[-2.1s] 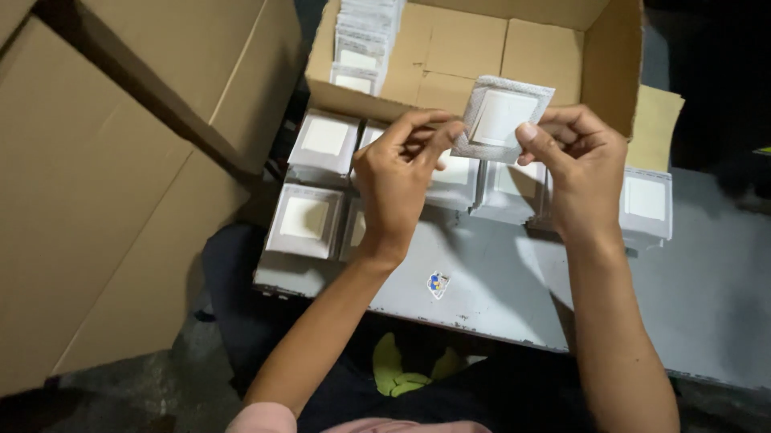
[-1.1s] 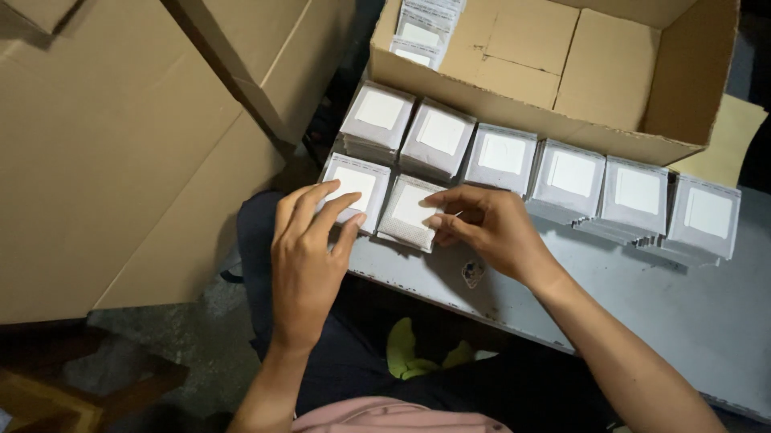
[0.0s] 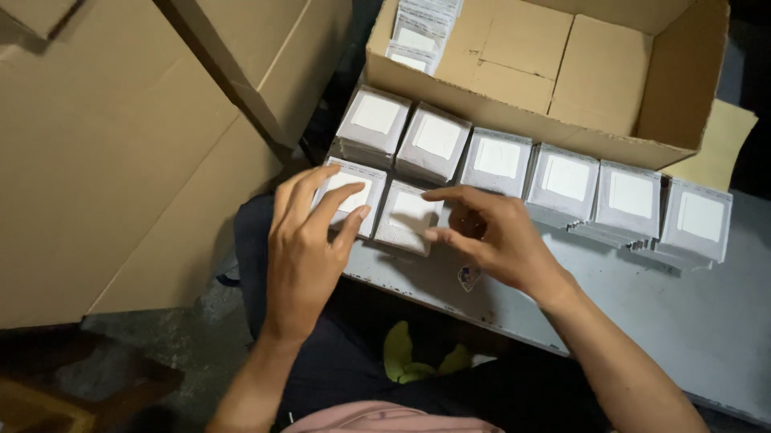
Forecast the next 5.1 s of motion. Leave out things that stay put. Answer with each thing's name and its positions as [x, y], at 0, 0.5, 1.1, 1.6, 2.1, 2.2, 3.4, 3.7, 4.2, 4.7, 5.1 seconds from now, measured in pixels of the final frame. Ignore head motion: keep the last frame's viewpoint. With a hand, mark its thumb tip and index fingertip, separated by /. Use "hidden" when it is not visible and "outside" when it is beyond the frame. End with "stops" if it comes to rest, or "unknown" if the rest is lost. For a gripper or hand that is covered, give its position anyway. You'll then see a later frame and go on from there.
white square sachet: [408, 61] hidden hidden hidden hidden hidden [541, 90] [585, 106] [609, 88] [571, 109] [572, 138]
left hand: [364, 206]/[361, 186] [395, 44]/[410, 40] [397, 27]/[415, 36] [413, 31]/[422, 43] [416, 42]/[421, 53] [419, 40]/[419, 52] [526, 82]/[510, 37] [567, 110]/[548, 85] [602, 116]/[585, 77] [573, 98]/[553, 102] [571, 108]/[558, 117]
right hand: [431, 233]/[426, 204] [482, 181]/[479, 165] [478, 77]/[444, 87] [433, 79]/[438, 76] [435, 77]/[443, 70] [434, 80]/[443, 71] [510, 124]/[533, 94] [552, 139]/[575, 109] [614, 112]/[630, 94] [571, 136]/[600, 99] [591, 127]/[599, 126]

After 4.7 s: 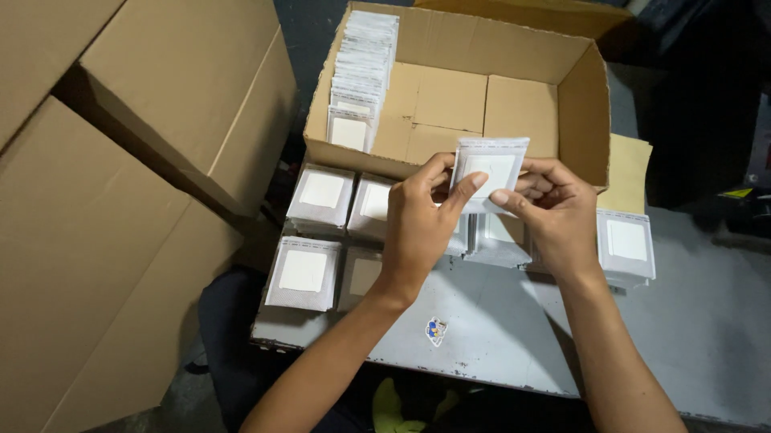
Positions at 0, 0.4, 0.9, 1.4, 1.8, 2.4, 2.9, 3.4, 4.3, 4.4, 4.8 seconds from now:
white square sachet: [488, 174] [494, 199] [494, 178] [495, 163] [513, 183] [503, 196] [483, 178] [483, 177] [490, 184] [493, 185] [494, 210]
left hand: [480, 175]/[468, 175] [480, 182]/[474, 188] [492, 194]/[474, 184] [478, 184]/[455, 146] [462, 157]/[475, 164] [503, 213]/[488, 196] [485, 186]/[456, 150] [475, 175]/[451, 152] [479, 173]/[474, 171] [492, 190]/[476, 182] [486, 190]/[481, 191]
right hand: [494, 195]/[512, 160] [508, 186]/[516, 183] [492, 198]/[512, 178] [498, 199]/[521, 153] [515, 192]/[534, 178] [527, 179]/[549, 156] [499, 194]/[507, 187] [509, 183]/[505, 181] [504, 184]/[514, 176] [508, 186]/[518, 179] [503, 187]/[510, 187]

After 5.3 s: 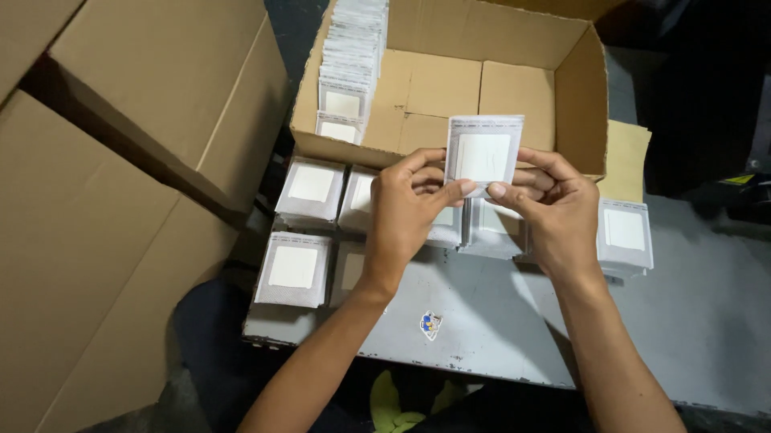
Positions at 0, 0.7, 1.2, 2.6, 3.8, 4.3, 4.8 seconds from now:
white square sachet: [483, 155] [497, 156] [433, 214] [360, 278] stops
left hand: [475, 184]/[458, 158] [466, 177]/[452, 167] [338, 248]/[331, 238] [295, 298]/[286, 283] [302, 300]/[295, 274] [321, 198]/[322, 175] [323, 100]/[351, 93]
right hand: [489, 190]/[512, 151] [503, 178]/[539, 131] [444, 232]/[444, 219] [370, 302]/[368, 284] [375, 313]/[366, 296] [417, 194]/[414, 179] [380, 145]/[360, 124]

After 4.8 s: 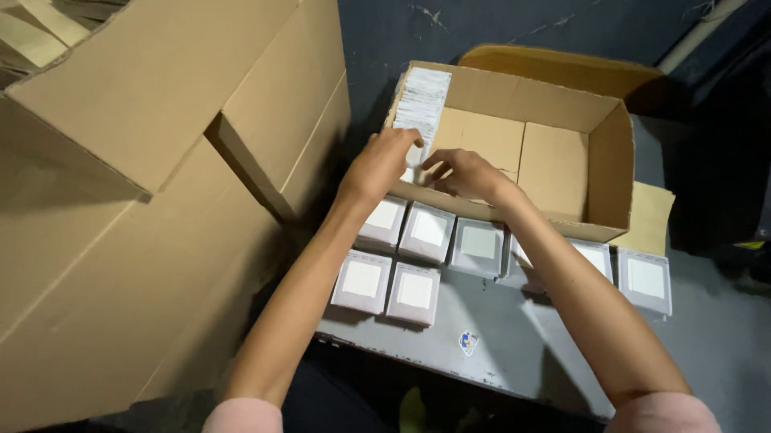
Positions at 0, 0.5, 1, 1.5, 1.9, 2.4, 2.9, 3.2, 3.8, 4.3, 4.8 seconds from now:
white square sachet: [407, 175] [412, 169] [406, 175] [418, 151] [464, 174] [533, 188] [560, 185] [541, 202] [531, 212] [531, 217] [543, 213]
left hand: [397, 154]/[419, 150] [397, 162]/[406, 165] [397, 148]/[417, 148] [390, 144]/[386, 111] [449, 195]/[437, 172] [513, 201]/[502, 198] [557, 179]/[544, 170] [540, 185]/[534, 178] [520, 183]/[518, 187] [532, 211]/[524, 201] [533, 220]/[518, 216]
right hand: [437, 190]/[422, 173] [418, 191]/[410, 172] [413, 189]/[413, 168] [435, 157]/[439, 158] [464, 204]/[473, 185] [523, 205]/[534, 198] [558, 194]/[566, 185] [555, 198]/[557, 196] [529, 210]/[532, 205] [544, 198]/[542, 197] [556, 187]/[554, 194]

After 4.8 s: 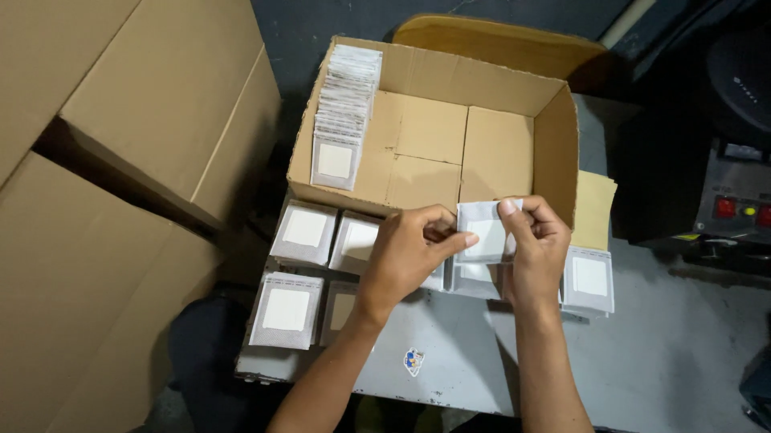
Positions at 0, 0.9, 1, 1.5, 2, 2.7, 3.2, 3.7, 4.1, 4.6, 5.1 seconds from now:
white square sachet: [487, 231] [482, 232] [477, 225] [459, 223] [456, 209] [477, 219] [468, 208] [471, 209] [445, 235] [365, 325] [352, 318]
left hand: [475, 241]/[460, 232] [466, 248]/[459, 239] [460, 234]/[458, 226] [454, 216]/[442, 199] [454, 214]/[430, 177] [461, 232]/[455, 214] [451, 216]/[443, 198] [433, 252]/[429, 234] [325, 299]/[319, 283] [293, 332]/[289, 318] [295, 334]/[290, 321]
right hand: [501, 200]/[499, 206] [500, 207]/[521, 188] [500, 205]/[523, 185] [472, 217]/[484, 200] [454, 229]/[470, 203] [490, 210]/[493, 211] [498, 210]/[494, 193] [489, 211]/[504, 190] [456, 230]/[463, 220] [376, 336]/[377, 316] [360, 333]/[366, 312]

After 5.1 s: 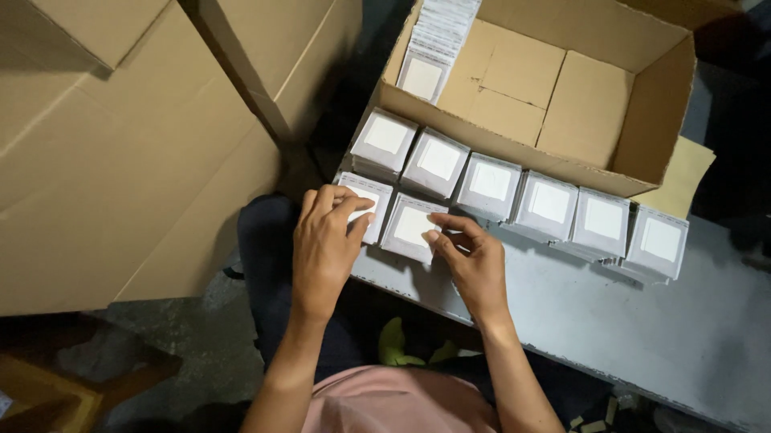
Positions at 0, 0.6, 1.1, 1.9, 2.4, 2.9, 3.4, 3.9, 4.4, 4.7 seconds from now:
white square sachet: [420, 78] [420, 78] [420, 78] [420, 78] [420, 78] [424, 82] [428, 86] [431, 90] [470, 57] [503, 115]
left hand: [371, 218]/[369, 205] [370, 217]/[367, 207] [374, 214]/[371, 203] [378, 216]/[371, 204] [406, 175]/[399, 153] [421, 74]/[432, 75] [414, 74]/[428, 69] [413, 71]/[431, 72] [446, 50]/outside [504, 84]/[494, 84]
right hand: [428, 233]/[434, 217] [430, 233]/[430, 220] [417, 246]/[426, 227] [403, 250]/[411, 235] [473, 171]/[475, 158] [439, 107]/[425, 89] [429, 109]/[429, 101] [437, 89]/[450, 84] [492, 57]/[499, 42] [531, 108]/[543, 95]

